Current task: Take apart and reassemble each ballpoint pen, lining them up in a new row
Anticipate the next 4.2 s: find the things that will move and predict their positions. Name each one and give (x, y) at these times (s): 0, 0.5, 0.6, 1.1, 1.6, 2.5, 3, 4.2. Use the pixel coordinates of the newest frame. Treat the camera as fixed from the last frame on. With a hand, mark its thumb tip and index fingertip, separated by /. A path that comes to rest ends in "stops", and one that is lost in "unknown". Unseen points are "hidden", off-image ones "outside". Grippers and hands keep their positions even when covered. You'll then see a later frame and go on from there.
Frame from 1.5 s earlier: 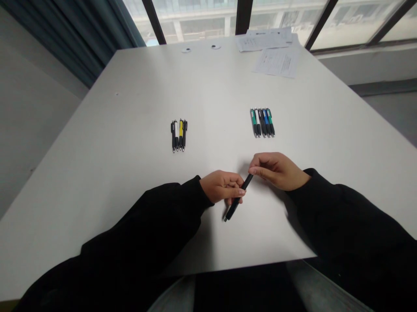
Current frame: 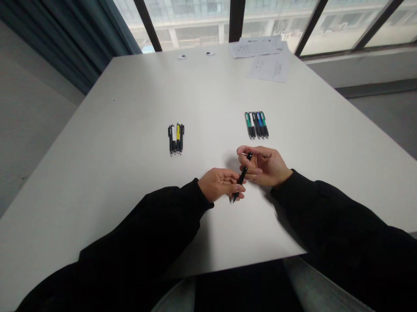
black ballpoint pen: (242, 178) (226, 153) (223, 148) (231, 144) (244, 129) stops
black ballpoint pen: (182, 140) (182, 140) (182, 140) (182, 140) (182, 140) (182, 140) (191, 138) (221, 159)
left hand: (247, 190)/(244, 184) (234, 162)/(231, 162) (233, 157)/(229, 158) (239, 157)/(231, 156) (212, 162)/(209, 169) (185, 151)/(182, 149) (187, 152)/(190, 152) (205, 164)/(198, 161)
right hand: (247, 152)/(241, 153) (230, 178)/(240, 182) (231, 174)/(237, 180) (238, 161)/(241, 168) (246, 141)/(249, 147) (235, 148)/(243, 154) (236, 154)/(247, 161) (240, 162)/(241, 159)

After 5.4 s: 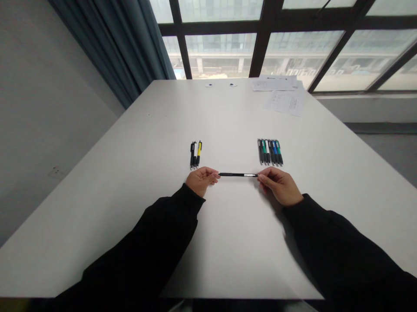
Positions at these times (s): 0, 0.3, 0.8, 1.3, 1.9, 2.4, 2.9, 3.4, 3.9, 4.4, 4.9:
black ballpoint pen: (238, 175) (239, 175) (240, 176) (240, 176) (240, 176) (242, 178) (227, 193) (214, 197) (225, 187) (222, 180) (224, 184)
silver pen tip cone: (220, 174) (220, 174) (220, 175) (220, 176) (220, 176) (222, 180) (246, 208) (246, 200) (247, 192) (247, 185) (247, 185)
left hand: (221, 174)/(217, 174) (220, 172)/(217, 175) (220, 172)/(217, 177) (219, 172)/(217, 179) (220, 171)/(218, 180) (224, 175)/(222, 186) (248, 208)/(239, 201) (240, 190)/(230, 194) (249, 184)/(237, 195) (247, 179)/(240, 195) (247, 181)/(241, 200)
right hand: (259, 176)/(261, 180) (259, 176)/(262, 181) (260, 175)/(263, 183) (260, 174)/(262, 183) (261, 173)/(263, 182) (263, 171)/(264, 181) (249, 180)/(243, 189) (242, 186)/(249, 205) (248, 181)/(249, 194) (247, 187)/(247, 186) (250, 187)/(248, 186)

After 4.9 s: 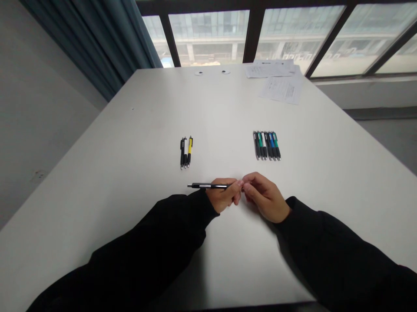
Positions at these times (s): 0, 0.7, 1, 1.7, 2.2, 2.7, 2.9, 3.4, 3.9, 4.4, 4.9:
black ballpoint pen: (215, 186) (214, 182) (213, 181) (210, 177) stops
silver pen tip cone: (242, 184) (242, 184) (241, 186) (250, 182) (246, 180) stops
left hand: (242, 180)/(237, 201) (241, 177)/(238, 196) (239, 176)/(236, 195) (235, 177)/(235, 186) (235, 177)/(236, 186) (232, 179)/(231, 186) (230, 177)/(229, 184) (232, 176)/(231, 183) stops
right hand: (245, 187)/(243, 186) (244, 188)/(240, 185) (243, 192)/(241, 186) (252, 185)/(248, 182) (250, 181)/(244, 177) (255, 186)/(255, 188) (255, 188)/(255, 188) (253, 185)/(252, 184) stops

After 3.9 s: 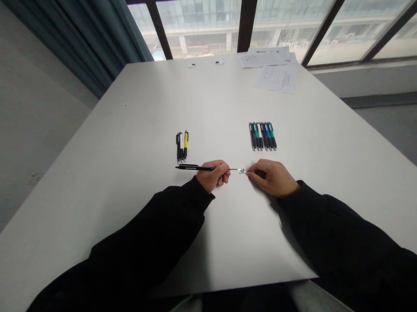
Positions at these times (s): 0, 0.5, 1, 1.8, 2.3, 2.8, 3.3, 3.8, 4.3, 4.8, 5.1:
black ballpoint pen: (203, 168) (202, 168) (203, 168) (203, 168) (205, 168) (192, 162) (192, 162) (192, 162) (214, 177) (230, 166) (237, 175)
thin ink refill: (234, 169) (234, 169) (234, 169) (234, 169) (236, 170) (240, 176) stops
left hand: (228, 166)/(227, 174) (229, 166)/(228, 174) (229, 166)/(228, 174) (229, 166)/(228, 174) (229, 159)/(230, 173) (209, 146)/(214, 165) (212, 148)/(216, 166) (212, 148)/(216, 166) (222, 166)/(239, 189) (222, 166)/(219, 164) (228, 178)/(227, 173)
right hand: (250, 174)/(248, 175) (250, 174)/(249, 174) (249, 175)/(249, 175) (249, 173)/(252, 174) (248, 172)/(248, 174) (255, 177)/(255, 178) (257, 175)/(257, 176) (257, 174)/(257, 175) (243, 190)/(239, 182) (254, 171)/(252, 172) (259, 179)/(259, 179)

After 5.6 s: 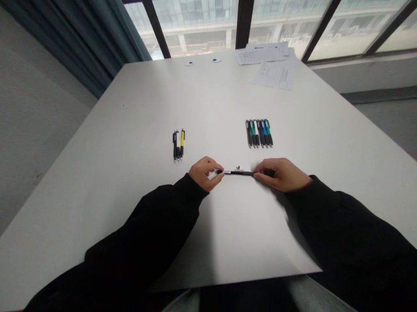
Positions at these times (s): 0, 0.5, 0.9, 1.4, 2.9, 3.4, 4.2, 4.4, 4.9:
black ballpoint pen: (235, 172) (236, 172) (237, 174) (238, 174) (238, 175) (245, 194) (239, 198) (238, 198) (238, 202)
thin ink refill: (238, 171) (238, 171) (238, 171) (238, 171) (238, 171) (238, 171) (241, 168) (246, 161) (258, 167)
left hand: (223, 173)/(223, 171) (221, 171)/(222, 169) (222, 170)/(221, 170) (226, 171)/(220, 170) (218, 163)/(216, 163) (248, 199)/(249, 192) (243, 196)/(244, 195) (242, 196)/(243, 195) (243, 198)/(246, 198)
right hand: (257, 175)/(256, 176) (257, 174)/(256, 175) (257, 174)/(257, 176) (257, 178)/(257, 175) (258, 177)/(259, 176) (259, 176)/(259, 174) (252, 174)/(253, 174) (257, 168)/(260, 167) (273, 152)/(271, 157)

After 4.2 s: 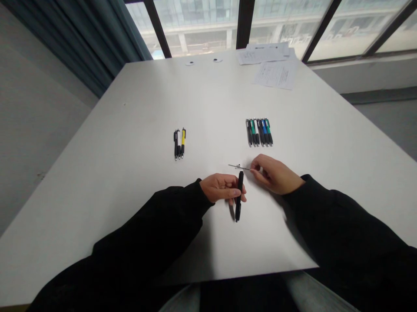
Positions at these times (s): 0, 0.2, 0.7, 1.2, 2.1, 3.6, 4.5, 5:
thin ink refill: (241, 167) (247, 160) (258, 165) (260, 166) (251, 176) (248, 173) hidden hidden
small pen spring: (239, 169) (239, 169) (239, 169) (239, 169) (239, 169) (257, 167) (252, 174) (251, 175)
right hand: (253, 173)/(253, 173) (258, 167)/(260, 166) (273, 151)/(271, 156) (269, 154)/(270, 157) (252, 175)/(251, 173) (261, 168)/(259, 165) (254, 176)/(252, 175) (255, 177)/(252, 175)

